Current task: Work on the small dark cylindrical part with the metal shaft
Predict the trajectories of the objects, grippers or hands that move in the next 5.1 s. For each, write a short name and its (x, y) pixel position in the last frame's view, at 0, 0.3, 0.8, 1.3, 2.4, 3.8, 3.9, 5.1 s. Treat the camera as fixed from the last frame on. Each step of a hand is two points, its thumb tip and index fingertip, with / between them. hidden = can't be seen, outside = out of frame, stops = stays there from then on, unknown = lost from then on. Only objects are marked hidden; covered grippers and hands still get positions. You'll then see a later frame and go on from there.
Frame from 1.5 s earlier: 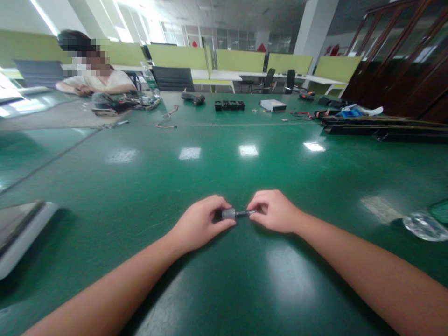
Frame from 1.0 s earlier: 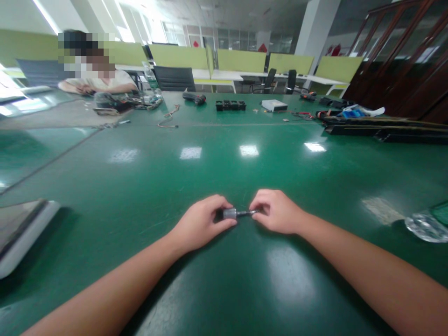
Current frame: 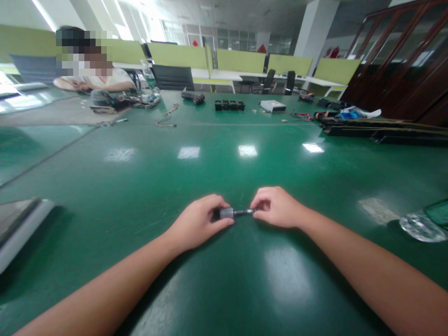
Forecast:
right hand: (256, 215)/(253, 212) (248, 215)/(242, 211) (247, 220)/(235, 201) (243, 221)/(234, 208) (243, 218)/(238, 215) (246, 218)/(243, 215) (247, 217)/(244, 216) (253, 216)/(252, 214)

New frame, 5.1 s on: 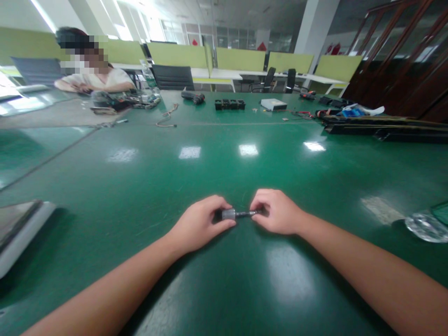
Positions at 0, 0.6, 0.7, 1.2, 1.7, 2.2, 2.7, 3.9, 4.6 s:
right hand: (255, 216)/(254, 215) (261, 212)/(259, 212) (261, 212)/(259, 212) (253, 216)/(250, 214) (249, 218)/(239, 211) (248, 221)/(237, 207) (247, 221)/(238, 210) (241, 217)/(238, 213) (241, 220)/(237, 213)

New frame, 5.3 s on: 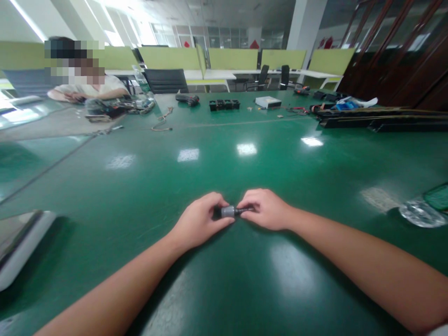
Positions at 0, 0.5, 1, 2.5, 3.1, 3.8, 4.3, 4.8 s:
right hand: (243, 215)/(238, 212) (244, 216)/(239, 214) (242, 218)/(241, 214) (251, 212)/(249, 210) (256, 206)/(254, 205) (248, 211)/(245, 209) (247, 217)/(238, 205) (244, 216)/(236, 207)

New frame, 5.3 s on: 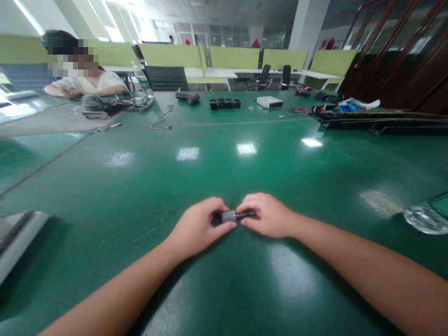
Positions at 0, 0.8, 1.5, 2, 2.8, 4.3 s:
right hand: (243, 222)/(237, 217) (244, 221)/(238, 218) (243, 222)/(239, 219) (242, 223)/(242, 220) (247, 221)/(245, 218) (257, 218)/(257, 216)

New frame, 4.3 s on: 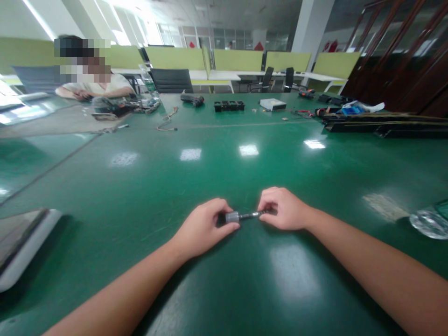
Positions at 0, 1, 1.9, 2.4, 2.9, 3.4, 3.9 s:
right hand: (263, 217)/(263, 216) (254, 224)/(242, 209) (250, 223)/(240, 211) (247, 221)/(240, 214) (248, 220)/(244, 216) stops

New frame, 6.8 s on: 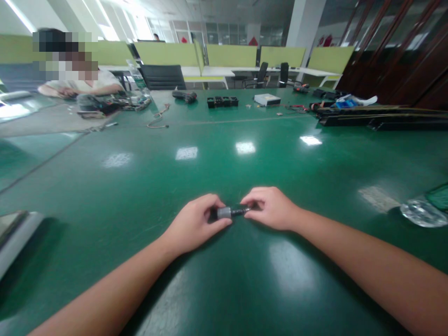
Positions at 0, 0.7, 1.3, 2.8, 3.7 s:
right hand: (247, 214)/(242, 208) (243, 219)/(236, 210) (241, 220)/(236, 214) (245, 218)/(244, 215) (251, 215)/(251, 212)

